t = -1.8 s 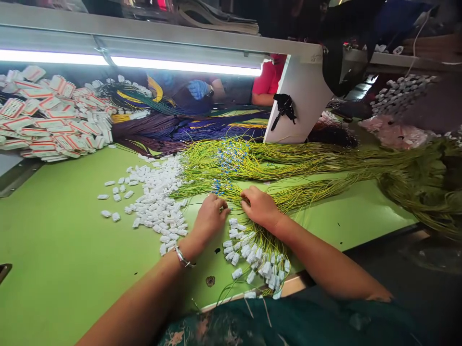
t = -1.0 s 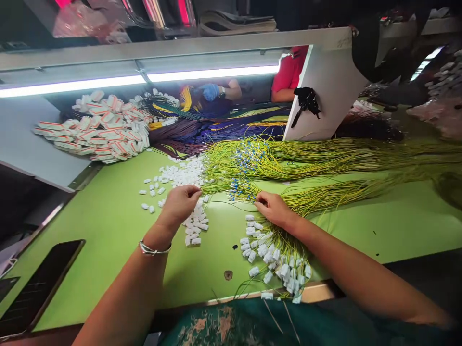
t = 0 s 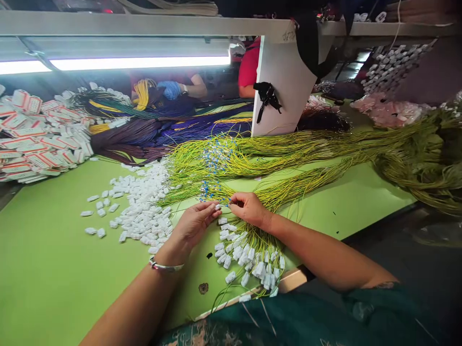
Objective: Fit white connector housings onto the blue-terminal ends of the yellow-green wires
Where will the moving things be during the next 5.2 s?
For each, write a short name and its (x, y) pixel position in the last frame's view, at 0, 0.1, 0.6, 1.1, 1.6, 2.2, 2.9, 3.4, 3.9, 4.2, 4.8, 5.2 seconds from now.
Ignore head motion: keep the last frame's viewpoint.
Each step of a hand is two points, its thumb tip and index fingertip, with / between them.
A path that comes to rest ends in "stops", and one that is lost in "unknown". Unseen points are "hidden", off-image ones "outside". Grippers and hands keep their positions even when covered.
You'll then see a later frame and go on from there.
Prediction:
white connector housing: hidden hidden hidden hidden hidden hidden hidden (217, 208) (220, 211) (225, 210) (220, 218) hidden
left hand: (219, 206)/(218, 203) (220, 207)/(220, 204) (222, 206)/(220, 208) (221, 204)/(220, 206) (222, 205)/(219, 210) (232, 220)/(230, 222) (164, 213)/(171, 211) (217, 205)/(217, 205) (221, 212)/(220, 207) (224, 211)/(221, 208) (210, 214)/(211, 215) (170, 208)/(175, 206)

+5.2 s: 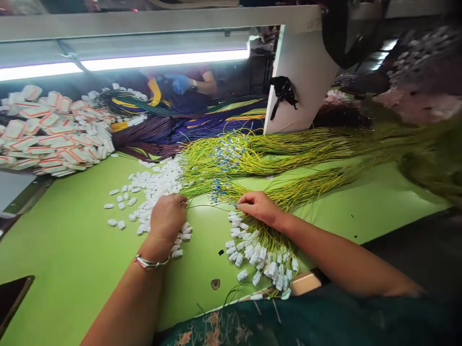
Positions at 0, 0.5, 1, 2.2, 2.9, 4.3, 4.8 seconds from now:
white connector housing: hidden (221, 205) (223, 207) (234, 211) hidden hidden hidden
left hand: (183, 204)/(188, 202) (219, 205)/(216, 200) (228, 210)/(222, 204) (237, 214)/(233, 213) (219, 207)/(221, 205) (209, 202)/(213, 203) (193, 192)/(195, 191)
right hand: (237, 208)/(238, 210) (240, 208)/(240, 212) (239, 210)/(240, 213) (242, 217)/(239, 215) (240, 205)/(239, 202) (224, 202)/(226, 204) (222, 203)/(228, 206)

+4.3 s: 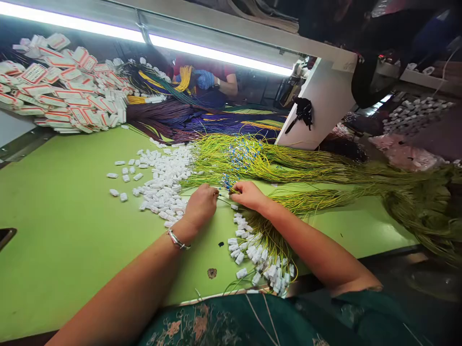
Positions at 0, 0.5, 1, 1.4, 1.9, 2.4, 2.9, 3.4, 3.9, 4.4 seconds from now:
white connector housing: hidden hidden hidden hidden hidden (221, 201) (222, 204) (228, 206) (231, 221) (225, 220)
left hand: (217, 194)/(219, 195) (210, 180)/(211, 179) (195, 218)/(197, 216) (192, 212)/(190, 214) (194, 228)/(199, 225) (221, 200)/(217, 196) (221, 206)/(220, 201) (229, 208)/(224, 204) (233, 224)/(231, 224) (197, 209)/(202, 210)
right hand: (232, 197)/(233, 199) (231, 197)/(235, 201) (233, 204)/(240, 208) (230, 204)/(232, 207) (233, 206)/(237, 210) (233, 207)/(234, 210) (234, 210)/(231, 210) (234, 209)/(235, 210) (233, 203)/(234, 204) (233, 205)/(241, 212)

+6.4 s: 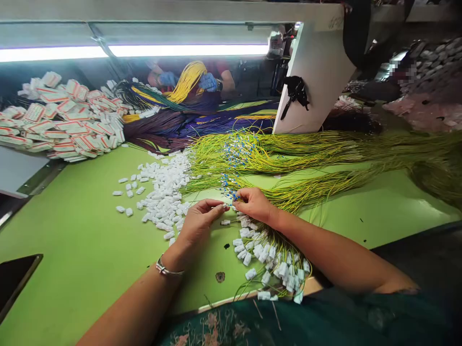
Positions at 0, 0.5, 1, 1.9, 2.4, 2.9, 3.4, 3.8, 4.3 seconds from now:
white connector housing: (226, 206) (226, 206) (227, 205) (225, 205) (226, 214) (226, 223) stops
left hand: (225, 207)/(222, 205) (225, 206)/(221, 205) (228, 207)/(224, 204) (223, 204)/(220, 204) (237, 221)/(236, 222) (194, 214)/(194, 214) (220, 210)/(216, 207) (232, 212)/(230, 208) (221, 208)/(217, 201)

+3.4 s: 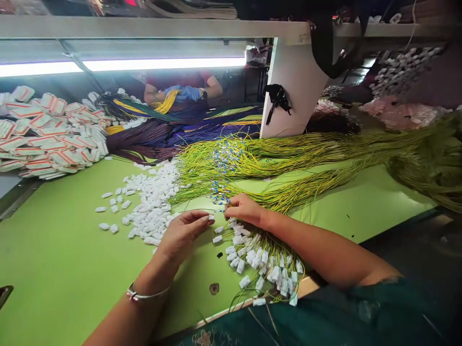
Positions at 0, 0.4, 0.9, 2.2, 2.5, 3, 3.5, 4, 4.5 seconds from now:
bunch of yellow-green wires with blue terminals: (292, 194) (290, 196) (289, 195) (282, 197) (284, 198) (290, 196) stops
left hand: (210, 219)/(206, 216) (222, 220)/(220, 216) (211, 217)/(207, 210) (222, 244)/(231, 245) (177, 236)/(188, 229) (200, 227)/(209, 221) (207, 219)/(202, 215) (208, 219)/(203, 217) (208, 223)/(202, 224)

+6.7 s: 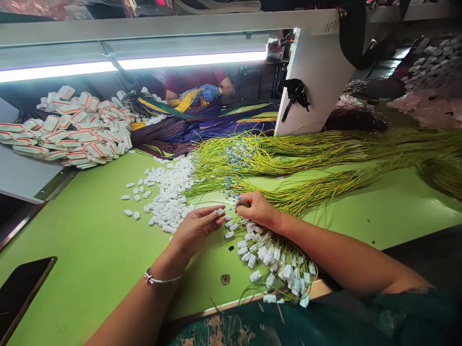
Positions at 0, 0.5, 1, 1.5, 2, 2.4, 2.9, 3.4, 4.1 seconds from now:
left hand: (221, 214)/(223, 207) (224, 215)/(221, 208) (226, 217)/(222, 214) (238, 238)/(243, 239) (195, 213)/(192, 213) (195, 212)/(195, 215) (188, 203)/(192, 200) (182, 199)/(186, 195) (224, 209)/(219, 210)

